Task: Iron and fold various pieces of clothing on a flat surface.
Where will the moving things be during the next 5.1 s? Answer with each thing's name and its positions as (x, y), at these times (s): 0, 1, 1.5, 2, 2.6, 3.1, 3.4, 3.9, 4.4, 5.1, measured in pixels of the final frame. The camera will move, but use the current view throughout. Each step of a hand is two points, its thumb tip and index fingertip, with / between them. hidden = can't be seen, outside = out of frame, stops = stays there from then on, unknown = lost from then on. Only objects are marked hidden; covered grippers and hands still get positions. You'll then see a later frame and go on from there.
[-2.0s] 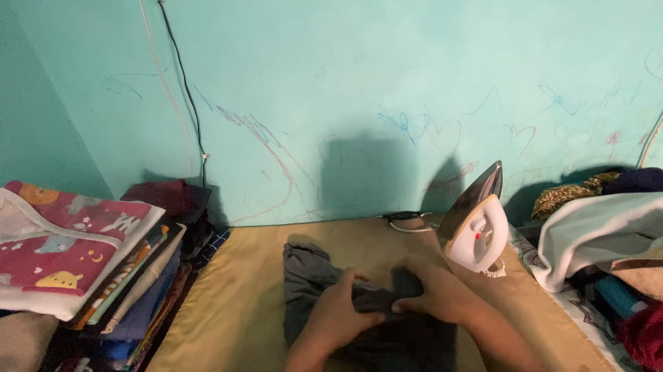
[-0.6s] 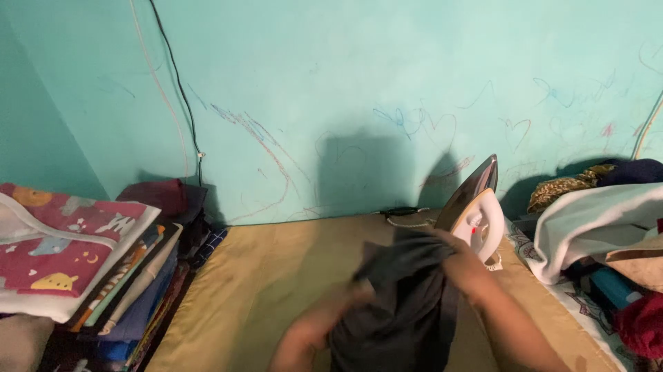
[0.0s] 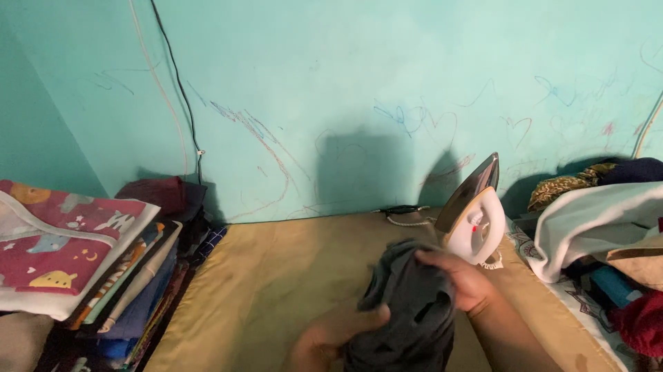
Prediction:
dark gray collared shirt: (406, 310) (397, 305) (370, 307) (400, 289) (373, 305) (372, 303) (386, 275) (373, 291) (384, 252) (310, 216)
left hand: (380, 309)/(400, 300) (376, 283)/(384, 289) (331, 251)/(358, 254) (392, 300)/(382, 283) (314, 258)/(358, 265) (337, 258)/(369, 261) (278, 245)/(300, 249) (318, 237)/(356, 235) (293, 292)/(287, 238) (233, 145)/(243, 107)
right hand: (421, 255)/(405, 256) (415, 237)/(416, 217) (381, 280)/(381, 295) (433, 227)/(420, 224) (411, 237)/(417, 222) (389, 259)/(383, 253) (492, 215)/(501, 222) (386, 281)/(415, 227) (455, 179)/(439, 175) (482, 151)/(458, 141)

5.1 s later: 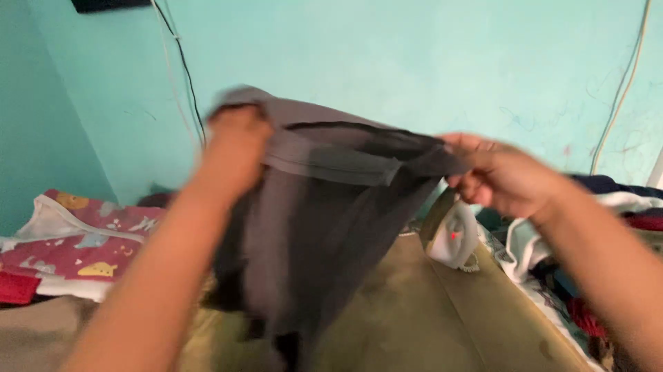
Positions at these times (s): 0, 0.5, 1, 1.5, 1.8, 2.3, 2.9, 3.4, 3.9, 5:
dark gray collared shirt: (316, 212) (348, 339) (350, 343) (400, 326) (407, 312) (410, 310) (414, 308) stops
left hand: (253, 153)/(262, 123) (289, 299)/(287, 290) (281, 349)/(276, 333) (343, 329)/(336, 324) (341, 322)/(339, 317) (342, 291)/(342, 311) (343, 296)/(344, 299) (345, 299)/(342, 307) (342, 296)/(336, 307) (349, 297)/(341, 299)
right hand: (454, 158)/(436, 151) (404, 279)/(395, 278) (325, 313)/(326, 288) (400, 283)/(410, 258) (351, 313)/(345, 309) (352, 306)/(349, 301) (352, 306)/(352, 296) (353, 308)/(351, 297) (353, 311)/(351, 303) (356, 307)/(355, 295)

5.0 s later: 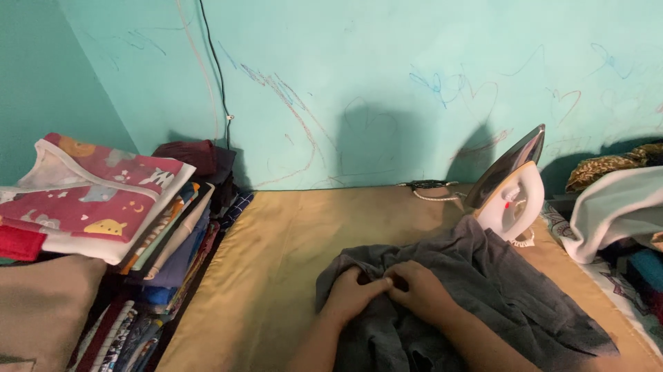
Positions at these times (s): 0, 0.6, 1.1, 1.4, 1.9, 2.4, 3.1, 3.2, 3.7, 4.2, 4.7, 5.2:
left hand: (382, 277)/(372, 277) (379, 286)/(375, 280) (382, 289)/(372, 272) (364, 273)/(365, 284) (364, 274)/(369, 287) (365, 274)/(365, 282) (374, 283)/(374, 279) (372, 283)/(372, 286) (372, 287)/(371, 290) (375, 288)/(372, 289) (373, 285)/(370, 286) (381, 293)/(372, 288)
right hand: (389, 288)/(388, 275) (392, 288)/(389, 286) (393, 282)/(393, 284) (394, 287)/(394, 278) (379, 293)/(380, 286) (376, 289)/(377, 279) (383, 291)/(383, 280) (382, 292)/(382, 283) (382, 299)/(381, 284) (384, 297)/(383, 286) (381, 297)/(381, 286) (387, 299)/(385, 294)

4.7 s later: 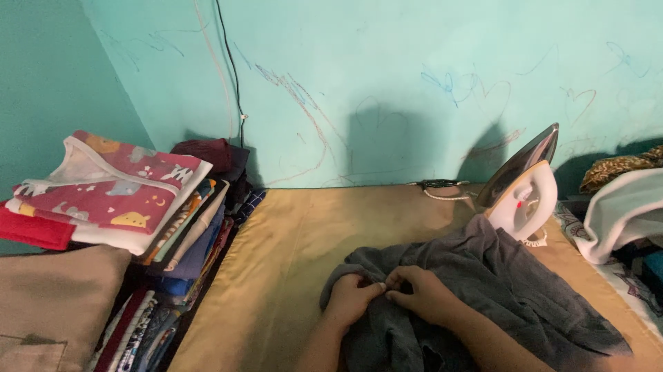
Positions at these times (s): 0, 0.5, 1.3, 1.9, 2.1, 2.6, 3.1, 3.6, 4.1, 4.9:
left hand: (382, 286)/(378, 287) (390, 293)/(380, 288) (385, 288)/(380, 288) (389, 292)/(382, 285) (389, 291)/(375, 276) (383, 273)/(380, 279) (360, 261)/(369, 266) (374, 271)/(375, 274) (375, 278)/(375, 280) (375, 278)/(372, 280)
right hand: (390, 298)/(389, 287) (395, 300)/(393, 295) (391, 294)/(391, 293) (392, 291)/(395, 296) (396, 284)/(395, 292) (406, 272)/(404, 270) (405, 277)/(396, 259) (400, 302)/(392, 290) (387, 290)/(386, 284) (387, 290)/(387, 282)

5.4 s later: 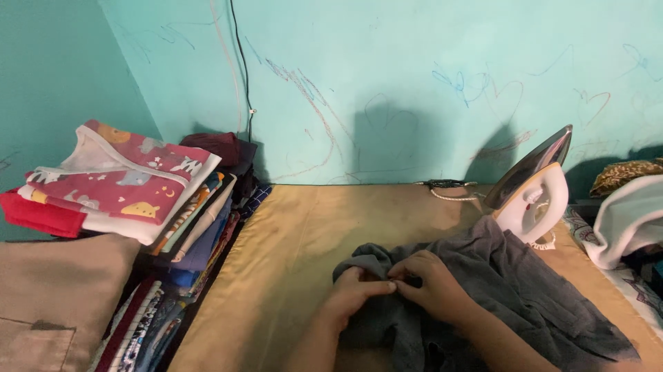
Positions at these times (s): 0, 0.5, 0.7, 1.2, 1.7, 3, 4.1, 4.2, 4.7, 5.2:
dark gray collared shirt: (480, 287) (480, 287) (476, 287) (465, 301) (448, 294) (469, 279) (378, 256) (375, 260) (380, 265) (387, 264)
left hand: (391, 284)/(389, 276) (389, 285)/(381, 278) (393, 284)/(381, 274) (384, 295)/(369, 272) (411, 354)/(376, 278) (322, 285)/(332, 224) (282, 285)/(282, 283) (292, 296)/(281, 289) (289, 301)/(281, 290) (292, 306)/(294, 304)
right hand: (397, 287)/(395, 275) (398, 284)/(395, 276) (399, 282)/(396, 274) (443, 270)/(444, 265) (536, 297)/(543, 288) (645, 225)/(655, 203) (486, 296)/(474, 283) (495, 306)/(470, 291) (499, 308)/(477, 296) (516, 308)/(499, 299)

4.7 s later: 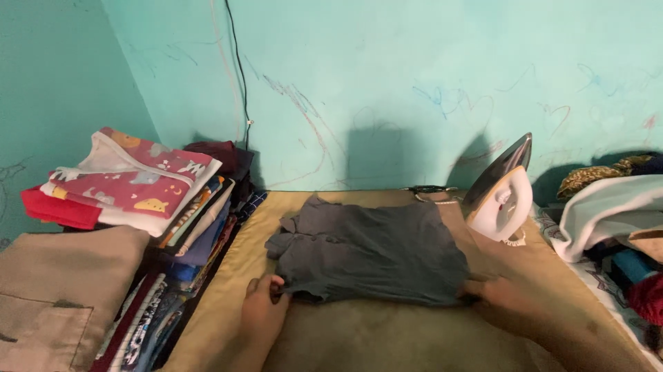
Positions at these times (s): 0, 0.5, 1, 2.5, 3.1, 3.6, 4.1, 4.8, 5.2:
dark gray collared shirt: (371, 251) (379, 254) (386, 274) (378, 271) stops
white electric iron: (500, 195) (500, 195) (500, 195) (371, 270) (344, 291) (333, 292) (338, 290) (465, 279) (436, 293)
left hand: (286, 294)/(279, 283) (289, 297)/(292, 296) (266, 273)/(266, 297) (286, 276)/(258, 257) (294, 321)/(264, 264) (294, 324)/(263, 260) (285, 296)/(251, 277) (314, 319)/(291, 282) (289, 328)/(268, 300)
right hand: (477, 289)/(458, 278) (495, 294)/(480, 287) (529, 254)/(537, 242) (351, 258)/(373, 249) (328, 290)/(343, 274) (318, 286)/(334, 269) (315, 282)/(332, 262) (442, 252)/(467, 238) (418, 281)/(432, 262)

